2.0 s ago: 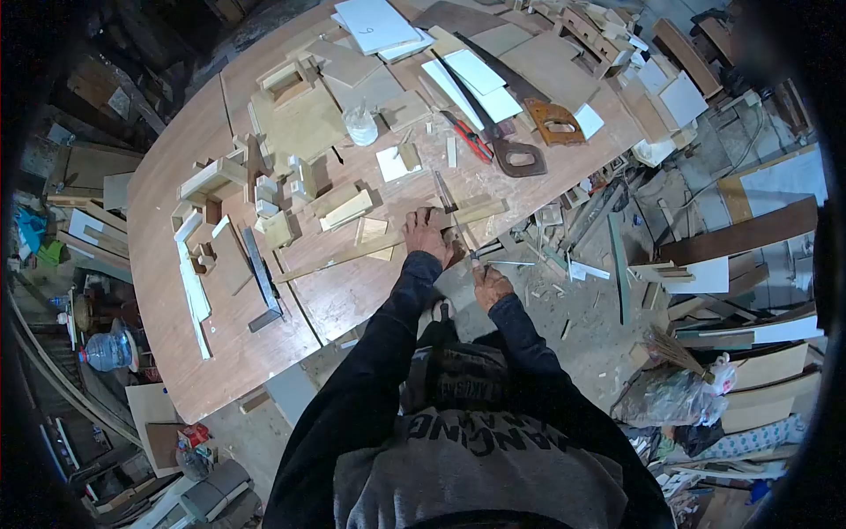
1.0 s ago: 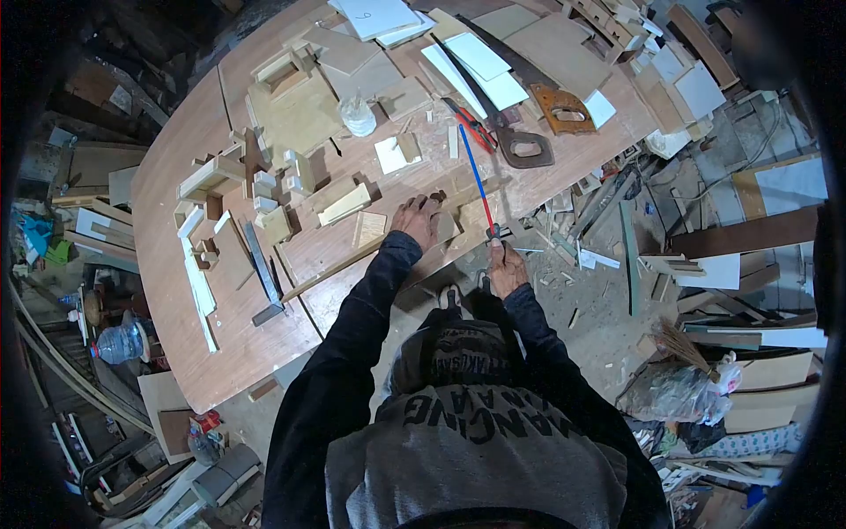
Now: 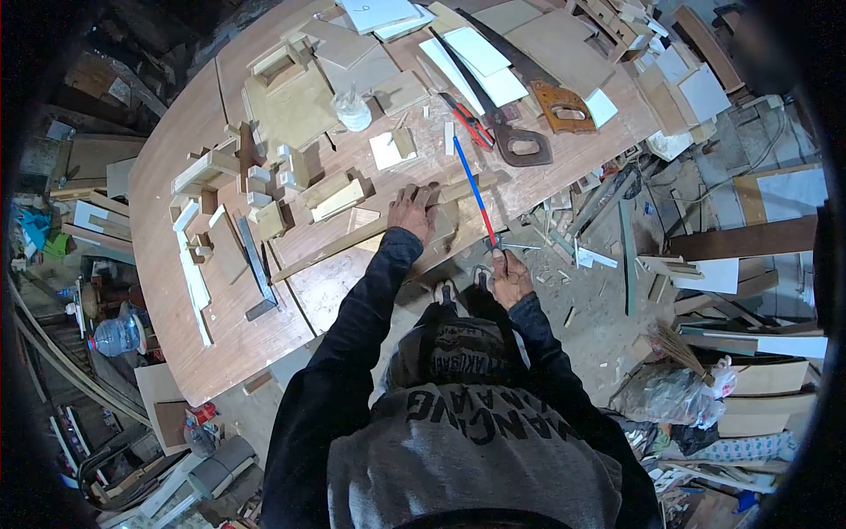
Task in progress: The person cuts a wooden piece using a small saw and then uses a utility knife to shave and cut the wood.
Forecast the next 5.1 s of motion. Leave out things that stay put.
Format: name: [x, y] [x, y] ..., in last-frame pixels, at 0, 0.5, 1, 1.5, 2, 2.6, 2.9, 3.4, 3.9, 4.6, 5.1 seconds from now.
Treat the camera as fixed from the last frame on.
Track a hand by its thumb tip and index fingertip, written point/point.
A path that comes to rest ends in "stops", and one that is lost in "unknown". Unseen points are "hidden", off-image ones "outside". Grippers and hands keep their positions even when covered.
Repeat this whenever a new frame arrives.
small saw with blue and red blade: [489, 230] [482, 244] [479, 256] [466, 243] [467, 240] [464, 245] [467, 238] [474, 241] [475, 246] [472, 253] [461, 234]
right hand: [497, 255]/[497, 260] [492, 279]/[497, 272] [489, 295]/[492, 283] [478, 275]/[483, 272] [475, 276]/[481, 265] [477, 285]/[482, 260] [475, 283]/[479, 259] [480, 284]/[484, 263] [483, 298]/[487, 277] [483, 296]/[487, 268] [475, 281]/[477, 256]

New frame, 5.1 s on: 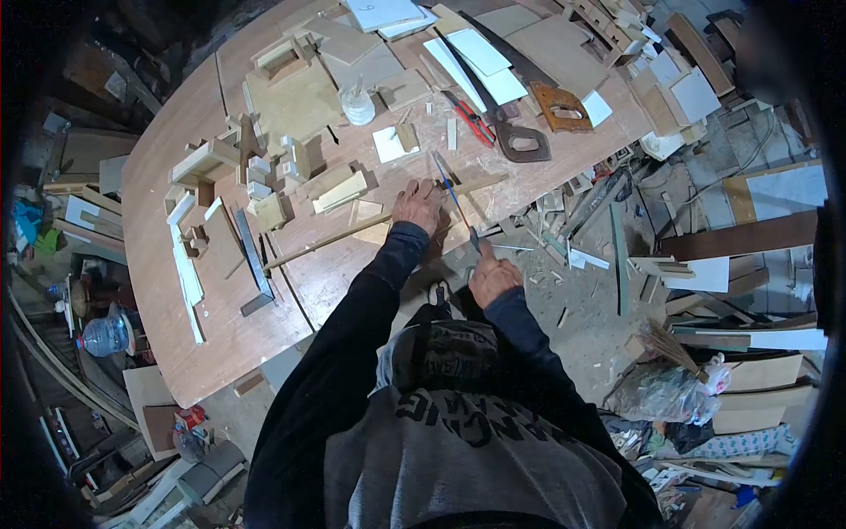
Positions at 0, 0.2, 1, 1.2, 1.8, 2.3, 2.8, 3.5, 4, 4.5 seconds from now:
small saw with blue and red blade: [467, 224] [474, 233] [484, 243] [467, 217] [464, 211] [470, 212] [490, 215] [480, 244] [478, 248] [477, 236]
right hand: [481, 270]/[483, 245] [483, 281]/[484, 250] [488, 297]/[506, 271] [473, 264]/[481, 254] [468, 252]/[475, 242] [474, 249]/[480, 245] [497, 249]/[501, 247] [488, 281]/[496, 273] [479, 290]/[493, 266] [485, 286]/[492, 271]

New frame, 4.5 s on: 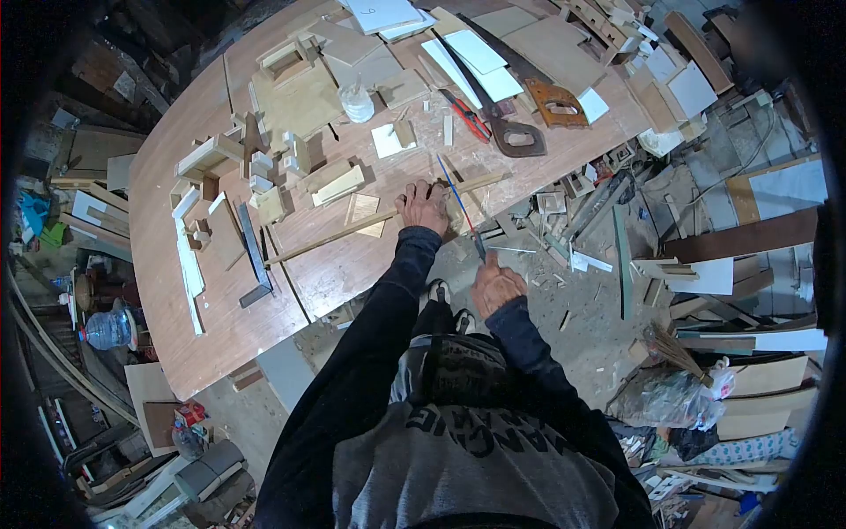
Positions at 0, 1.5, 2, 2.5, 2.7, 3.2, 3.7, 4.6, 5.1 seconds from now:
small saw with blue and red blade: [471, 227] [460, 203] [473, 230] [479, 234] [462, 209] [466, 214] [492, 213] [477, 139] [468, 136]
long wooden strip: [385, 216] [387, 217] [389, 217] [388, 216] [387, 216] [387, 216] [359, 227] [371, 219] [355, 226]
short cut wooden piece: hidden hidden hidden hidden hidden hidden [483, 181] [456, 167] [438, 158]
left hand: [441, 202]/[440, 188] [439, 203]/[440, 185] [441, 204]/[440, 187] [439, 208]/[439, 187] [441, 204]/[443, 184] [439, 207]/[441, 188] [439, 191]/[435, 179] [452, 194]/[444, 170] [429, 143]/[418, 136]
right hand: [478, 277]/[486, 263] [469, 253]/[478, 234] [482, 278]/[492, 261] [490, 276]/[498, 268] [474, 254]/[483, 234] [480, 257]/[488, 246] [502, 250]/[510, 244] [492, 172]/[504, 154] [454, 173]/[451, 156]

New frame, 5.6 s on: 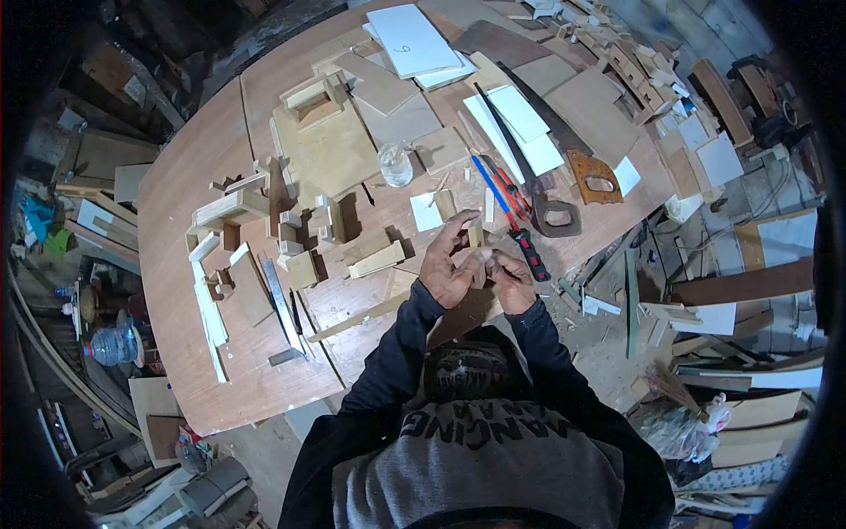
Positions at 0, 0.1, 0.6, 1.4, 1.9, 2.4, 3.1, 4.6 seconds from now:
short cut wooden piece: [477, 249] [486, 252] [491, 241] [481, 239] [477, 255] [470, 265] [457, 282] [476, 287]
red utility knife: [508, 193] [508, 193] [508, 193] [508, 193] [508, 193] [503, 187] [531, 251] [496, 307]
left hand: [485, 250]/[483, 225] [494, 254]/[486, 219] [519, 246]/[503, 225] [491, 249]/[483, 234] [478, 262]/[478, 241] [478, 273]/[469, 256] [472, 288]/[466, 275] [477, 301]/[473, 291]
right hand: [489, 262]/[477, 254] [499, 258]/[481, 251] [515, 255]/[506, 249] [532, 214]/[533, 206] [514, 219]/[513, 198] [516, 215]/[521, 188] [541, 237]/[531, 238] [499, 325]/[504, 311]

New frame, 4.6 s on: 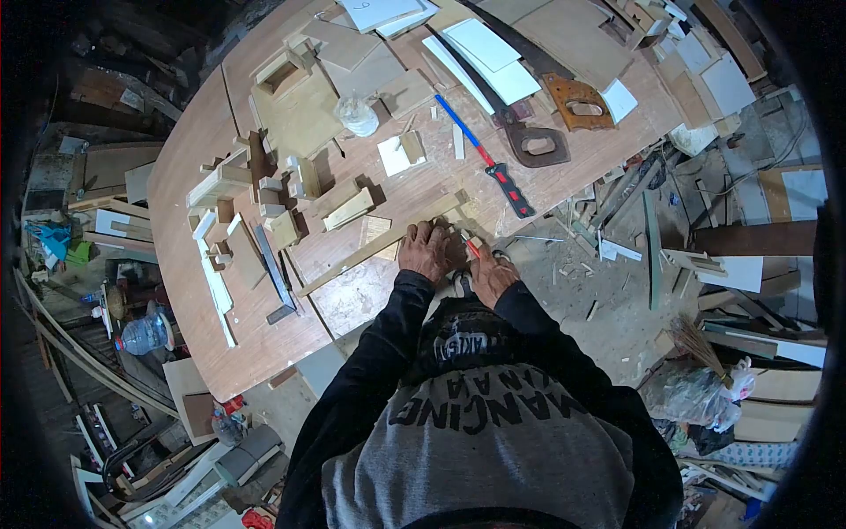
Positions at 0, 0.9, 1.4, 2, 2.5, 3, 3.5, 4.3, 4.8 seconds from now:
right hand: [475, 267]/[481, 252] [472, 269]/[477, 253] [470, 266]/[476, 254] [470, 258]/[472, 246] [469, 262]/[474, 248] [465, 251]/[473, 240] [470, 267]/[474, 252] [467, 254]/[474, 242] [464, 260]/[471, 249]

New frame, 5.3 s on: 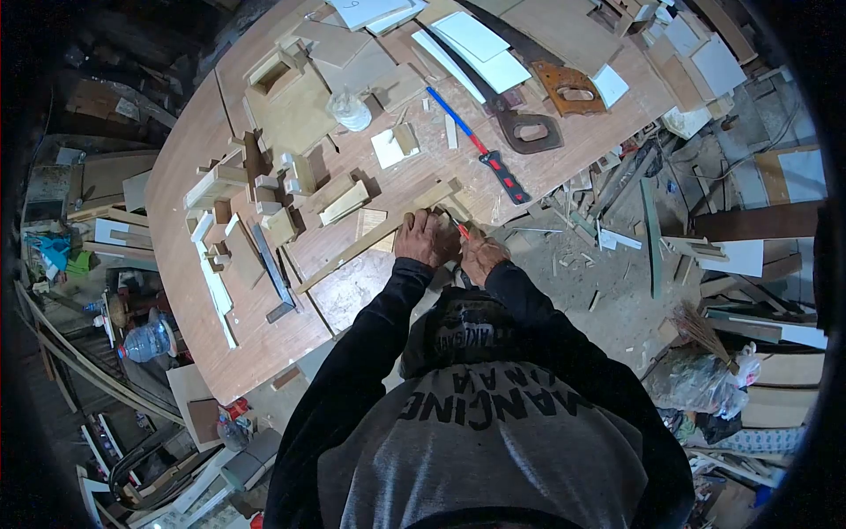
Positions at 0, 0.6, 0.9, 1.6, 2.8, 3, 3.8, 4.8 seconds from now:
long wooden strip: [378, 234] [378, 234] [378, 234] [378, 234] [378, 234] [378, 234] [378, 234] [378, 259]
short cut wooden piece: [442, 217] [416, 226] [380, 232] [364, 225] [432, 222] [426, 220] [336, 200] [345, 197]
red utility knife: [463, 230] [482, 221] [472, 228] [464, 230] [466, 242] [485, 244] [477, 183] [476, 230]
left hand: [450, 242]/[437, 218] [427, 233]/[424, 213] [391, 231]/[380, 212] [374, 223]/[368, 210] [434, 236]/[435, 220] [433, 236]/[431, 216] [384, 206]/[378, 179] [444, 230]/[441, 220]
right hand: [461, 244]/[468, 230] [475, 230]/[483, 224] [466, 240]/[476, 232] [461, 243]/[466, 239] [465, 247]/[473, 237] [477, 250]/[482, 240] [470, 190]/[476, 178] [477, 238]/[477, 236]

